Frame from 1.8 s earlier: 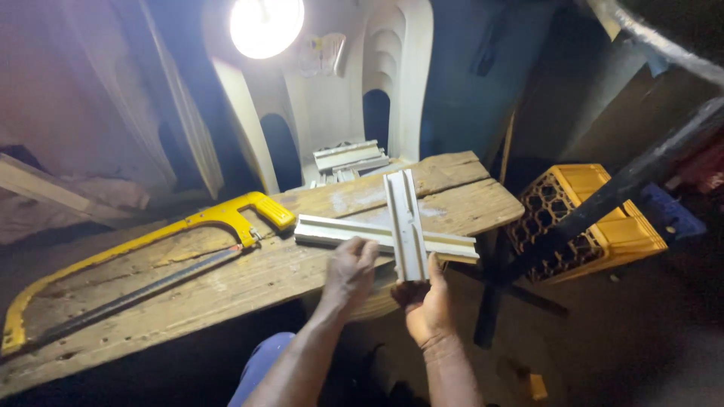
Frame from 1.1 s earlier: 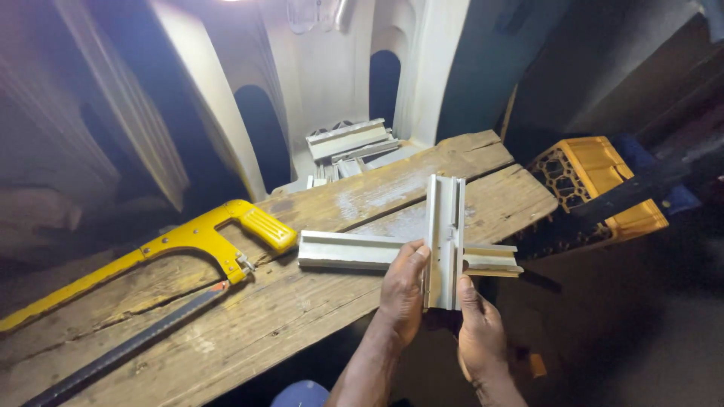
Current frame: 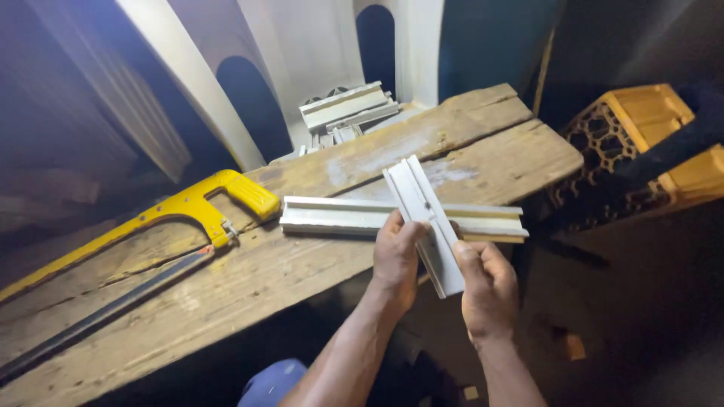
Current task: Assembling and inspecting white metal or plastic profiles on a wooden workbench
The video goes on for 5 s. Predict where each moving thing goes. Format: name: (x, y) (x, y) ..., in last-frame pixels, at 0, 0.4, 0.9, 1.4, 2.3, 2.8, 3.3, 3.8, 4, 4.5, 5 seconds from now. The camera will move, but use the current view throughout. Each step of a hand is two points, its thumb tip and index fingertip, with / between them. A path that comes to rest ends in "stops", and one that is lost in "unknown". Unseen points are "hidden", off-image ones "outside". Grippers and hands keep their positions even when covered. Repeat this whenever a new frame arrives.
short white profile with drilled holes: (427, 227) (447, 228) (453, 224) (456, 220) (464, 217) (465, 211) (445, 216) (450, 217) (464, 214) (467, 217) (488, 210)
left hand: (426, 227)/(431, 213) (451, 216)/(456, 213) (456, 228)/(462, 212) (460, 244)/(469, 212) (440, 208)/(491, 211) (453, 202)/(470, 185) (436, 214)/(460, 189) (441, 213)/(488, 205) (442, 201)/(459, 194) (452, 210)/(449, 183) (467, 229)/(475, 186)
right hand: (463, 246)/(456, 259) (487, 257)/(480, 258) (491, 256)/(486, 258) (487, 252)/(478, 256) (494, 254)/(485, 253) (475, 254)/(489, 236) (438, 257)/(452, 240) (439, 255)/(462, 233) (449, 249)/(473, 233) (482, 255)/(505, 225) (486, 249)/(514, 226)

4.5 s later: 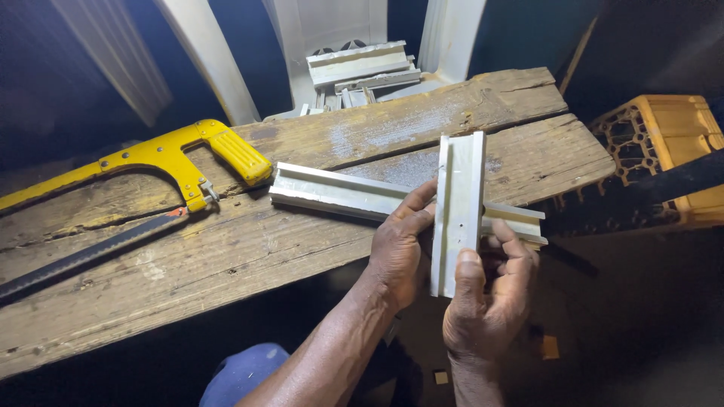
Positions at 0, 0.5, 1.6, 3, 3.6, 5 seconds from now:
short white profile with drilled holes: (458, 215) (481, 208) (473, 203) (477, 205) (478, 208) (556, 242)
left hand: (443, 207)/(443, 179) (458, 228)/(469, 183) (454, 215)/(459, 182) (437, 235)/(461, 178) (441, 238)/(470, 180) (472, 261)/(479, 254)
right hand: (471, 256)/(498, 225) (476, 250)/(508, 227) (462, 257)/(489, 220) (476, 256)/(492, 220) (473, 250)/(488, 229) (537, 257)/(526, 224)

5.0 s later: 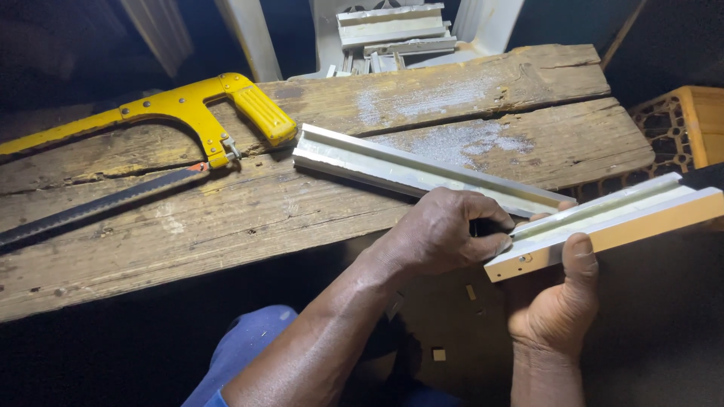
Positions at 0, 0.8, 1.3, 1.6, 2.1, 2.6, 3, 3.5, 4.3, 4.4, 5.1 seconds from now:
short white profile with drilled holes: (600, 227) (570, 221) (595, 211) (574, 208) (576, 213) (576, 204) (551, 212) (505, 215) (455, 168) (458, 177) (504, 188)
left hand: (502, 242)/(510, 235) (486, 249)/(492, 243) (496, 242)/(504, 228) (511, 220)/(481, 228) (479, 253)/(497, 227) (501, 238)/(493, 234) (494, 185)/(496, 217) (495, 191)/(489, 196) (432, 158)/(448, 131) (428, 158)/(443, 124) (455, 160)/(448, 133)
right hand: (579, 241)/(565, 207) (547, 249)/(529, 206) (566, 244)/(537, 203) (526, 227)/(516, 196) (548, 233)/(528, 205) (532, 223)/(541, 206) (558, 221)/(524, 195) (541, 235)/(480, 207) (488, 240)/(477, 214) (506, 236)/(498, 215) (563, 233)/(565, 222)

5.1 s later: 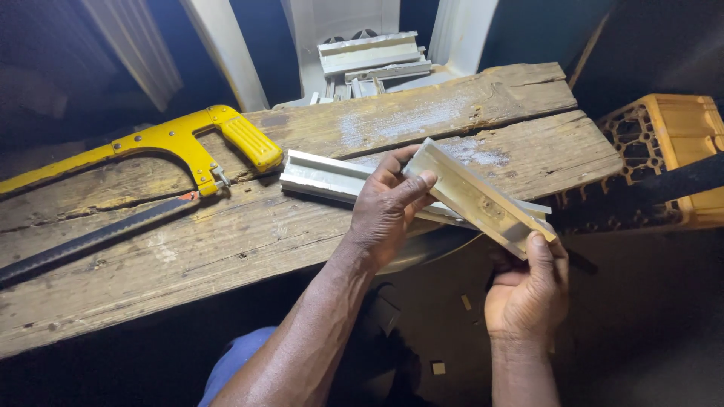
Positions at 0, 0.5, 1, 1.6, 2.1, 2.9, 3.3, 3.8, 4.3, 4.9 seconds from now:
short white profile with drilled holes: (480, 200) (479, 202) (480, 207) (495, 194) (501, 200) (496, 200) (490, 201) (485, 203) (473, 206) (475, 215)
left hand: (431, 177)/(424, 152) (435, 187)/(431, 141) (410, 157)/(429, 135) (434, 214)/(427, 130) (434, 233)/(435, 139) (437, 184)/(438, 134) (427, 184)/(434, 131) (424, 165)/(426, 129) (411, 185)/(416, 134) (400, 163)/(417, 143)
right hand: (538, 240)/(540, 229) (546, 237)/(549, 226) (547, 241)/(550, 235) (513, 250)/(560, 207) (521, 257)/(565, 209) (530, 239)/(579, 215) (513, 237)/(532, 220) (566, 251)/(496, 239) (505, 249)/(525, 231) (508, 236)/(551, 229)

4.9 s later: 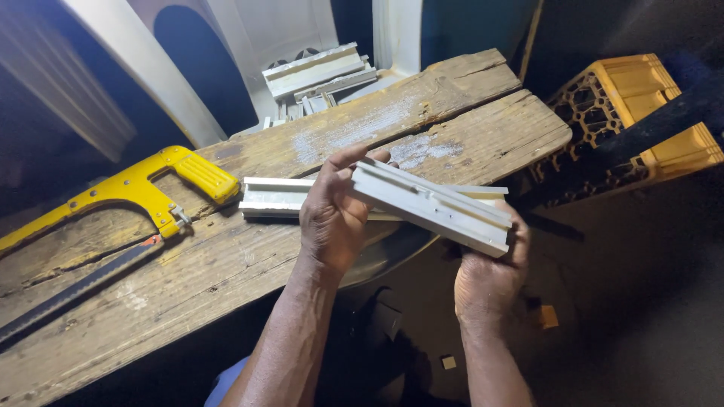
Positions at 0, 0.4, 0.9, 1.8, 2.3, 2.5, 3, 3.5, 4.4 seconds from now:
short white profile with drilled holes: (431, 208) (408, 206) (413, 208) (411, 207) (403, 206) (403, 207) (413, 201) (447, 201) (460, 211)
left hand: (348, 172)/(362, 149) (332, 187)/(338, 148) (335, 189)/(344, 147) (334, 187)/(347, 148) (329, 186)/(342, 147) (328, 179)/(346, 143) (337, 167)/(352, 146) (376, 183)/(400, 147) (412, 212)/(432, 163)
right hand: (469, 222)/(506, 208) (423, 242)/(474, 191) (427, 241)/(476, 189) (423, 240)/(465, 192) (413, 238)/(434, 218) (415, 240)/(437, 222) (428, 228)/(476, 194) (500, 223)/(499, 219) (510, 221)/(505, 205)

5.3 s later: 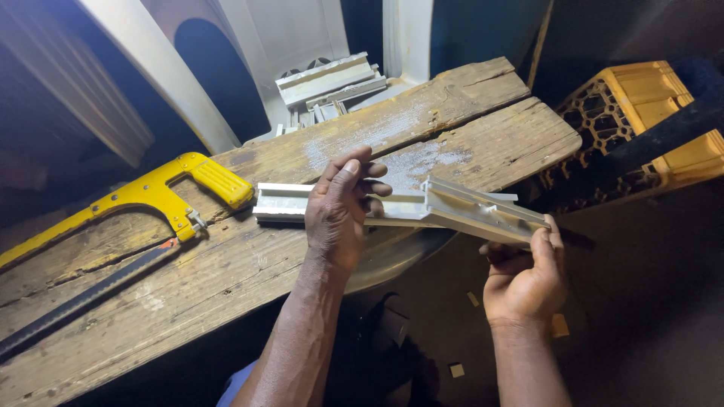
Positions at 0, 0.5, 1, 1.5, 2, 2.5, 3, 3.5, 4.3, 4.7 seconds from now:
short white profile with drilled holes: (488, 213) (491, 209) (461, 210) (457, 199) stops
left hand: (354, 164)/(366, 150) (355, 161)/(353, 145) (393, 227)/(405, 179) (390, 222)/(401, 167) (395, 223)/(399, 168) (394, 222)/(401, 169) (393, 221)/(400, 167) (394, 223)/(400, 169) (391, 223)/(397, 167) (393, 219)/(397, 162)
right hand: (545, 230)/(548, 213) (548, 225)/(572, 214) (503, 218)/(536, 205) (491, 229)/(542, 203) (497, 240)/(544, 209) (498, 237)/(530, 208) (501, 233)/(534, 206) (498, 231)/(535, 207) (503, 240)/(541, 212) (497, 244)/(544, 214)

